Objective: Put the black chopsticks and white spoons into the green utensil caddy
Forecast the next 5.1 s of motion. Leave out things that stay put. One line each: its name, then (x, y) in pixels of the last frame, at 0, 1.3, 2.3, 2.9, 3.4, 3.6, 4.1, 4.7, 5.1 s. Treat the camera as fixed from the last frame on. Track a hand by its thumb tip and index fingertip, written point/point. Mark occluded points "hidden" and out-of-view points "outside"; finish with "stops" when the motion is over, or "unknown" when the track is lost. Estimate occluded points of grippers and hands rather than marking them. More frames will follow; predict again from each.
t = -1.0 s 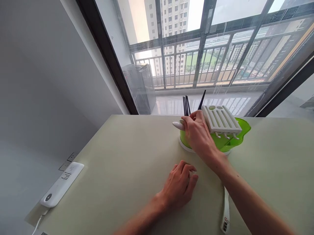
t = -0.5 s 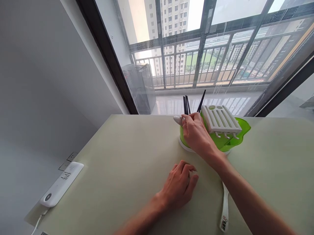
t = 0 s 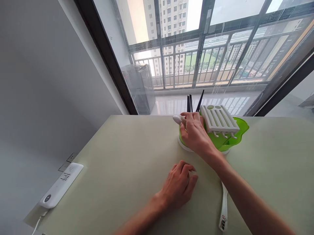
white spoon: (224, 204) (224, 204) (212, 182) (180, 152) (178, 151) (179, 146) (204, 110) (197, 120) (191, 128)
left hand: (196, 177)/(196, 174) (222, 223)/(231, 212) (204, 183)/(198, 184) (181, 156)/(182, 161) (181, 157)/(182, 163) (185, 160)/(188, 170) (193, 168)/(199, 175) (196, 171)/(201, 180) (197, 172)/(202, 182)
right hand: (182, 124)/(180, 116) (215, 108)/(206, 98) (197, 117)/(189, 117) (180, 142)/(175, 131) (183, 140)/(177, 144) (188, 131)/(178, 133) (226, 96)/(219, 93) (207, 109)/(200, 110) (193, 123)/(190, 126)

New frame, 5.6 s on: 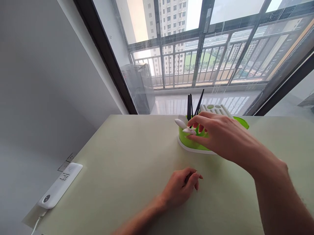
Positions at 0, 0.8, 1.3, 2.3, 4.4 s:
green utensil caddy: (199, 141) (199, 141) (199, 141) (199, 141) (247, 129)
white spoon: (189, 132) (182, 128) (182, 127) (184, 125) (235, 120)
left hand: (197, 173)/(203, 182) (198, 175)/(203, 183) (183, 158)/(184, 166) (185, 158)/(189, 166) (190, 161)/(191, 169)
right hand: (189, 134)/(189, 128) (190, 129)/(188, 131) (173, 166)/(175, 172) (188, 129)/(187, 122) (256, 105)/(247, 105)

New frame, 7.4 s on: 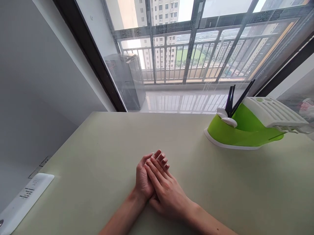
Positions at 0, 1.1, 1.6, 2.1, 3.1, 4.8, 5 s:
green utensil caddy: (249, 125) (249, 125) (249, 125) (249, 125) (249, 125) (237, 132) (228, 136)
left hand: (153, 154)/(159, 153) (156, 154)/(159, 154) (155, 154)/(159, 154) (156, 155)/(159, 154) (158, 163)/(159, 155) (166, 161)/(169, 161) (166, 164)/(169, 167)
right hand: (157, 196)/(144, 166) (157, 193)/(145, 166) (157, 193)/(145, 166) (158, 193)/(145, 166) (157, 192)/(145, 164) (258, 116)/(272, 106) (242, 122)/(258, 109)

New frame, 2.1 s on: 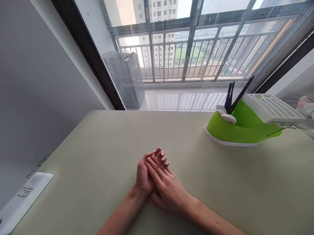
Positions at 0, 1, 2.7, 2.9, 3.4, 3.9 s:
green utensil caddy: (247, 123) (247, 123) (236, 128) (226, 132) (191, 146) (187, 151)
left hand: (155, 152)/(158, 152) (157, 161)/(158, 152) (165, 159)/(169, 158) (166, 161)/(169, 164) (202, 232)/(207, 232) outside/(208, 233)
right hand: (158, 190)/(144, 164) (157, 189)/(145, 162) (257, 112)/(270, 102) (241, 118)/(257, 106) (199, 142)/(214, 119) (217, 157)/(226, 130)

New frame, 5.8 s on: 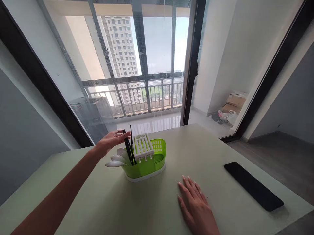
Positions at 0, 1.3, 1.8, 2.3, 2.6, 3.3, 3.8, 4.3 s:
bunch of black chopsticks: (130, 147) (81, 164) outside outside outside stops
bunch of white spoons: (122, 156) (122, 156) (122, 156) (122, 156) (122, 156) (122, 156) (127, 155) (126, 151)
left hand: (131, 134)/(129, 133) (69, 138)/(73, 143) (74, 188)/(73, 195) (76, 203)/(61, 205) (78, 199)/(68, 200) (135, 168)/(133, 140) (135, 164)/(135, 146) (134, 156)/(133, 145)

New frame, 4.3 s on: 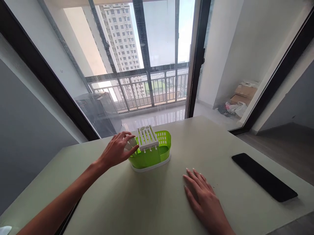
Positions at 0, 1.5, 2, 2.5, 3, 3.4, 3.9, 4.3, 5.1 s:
bunch of white spoons: (130, 142) (126, 153) (128, 154) (128, 154) (129, 151) (131, 150) (131, 148) (129, 146) (113, 135)
left hand: (138, 147)/(136, 137) (134, 156)/(134, 148) (135, 154)/(135, 151) (135, 151)/(135, 153) (134, 146)/(131, 154) (135, 144)/(133, 151) (135, 143)/(132, 146) (133, 142)/(130, 146) (107, 116)/(113, 127)

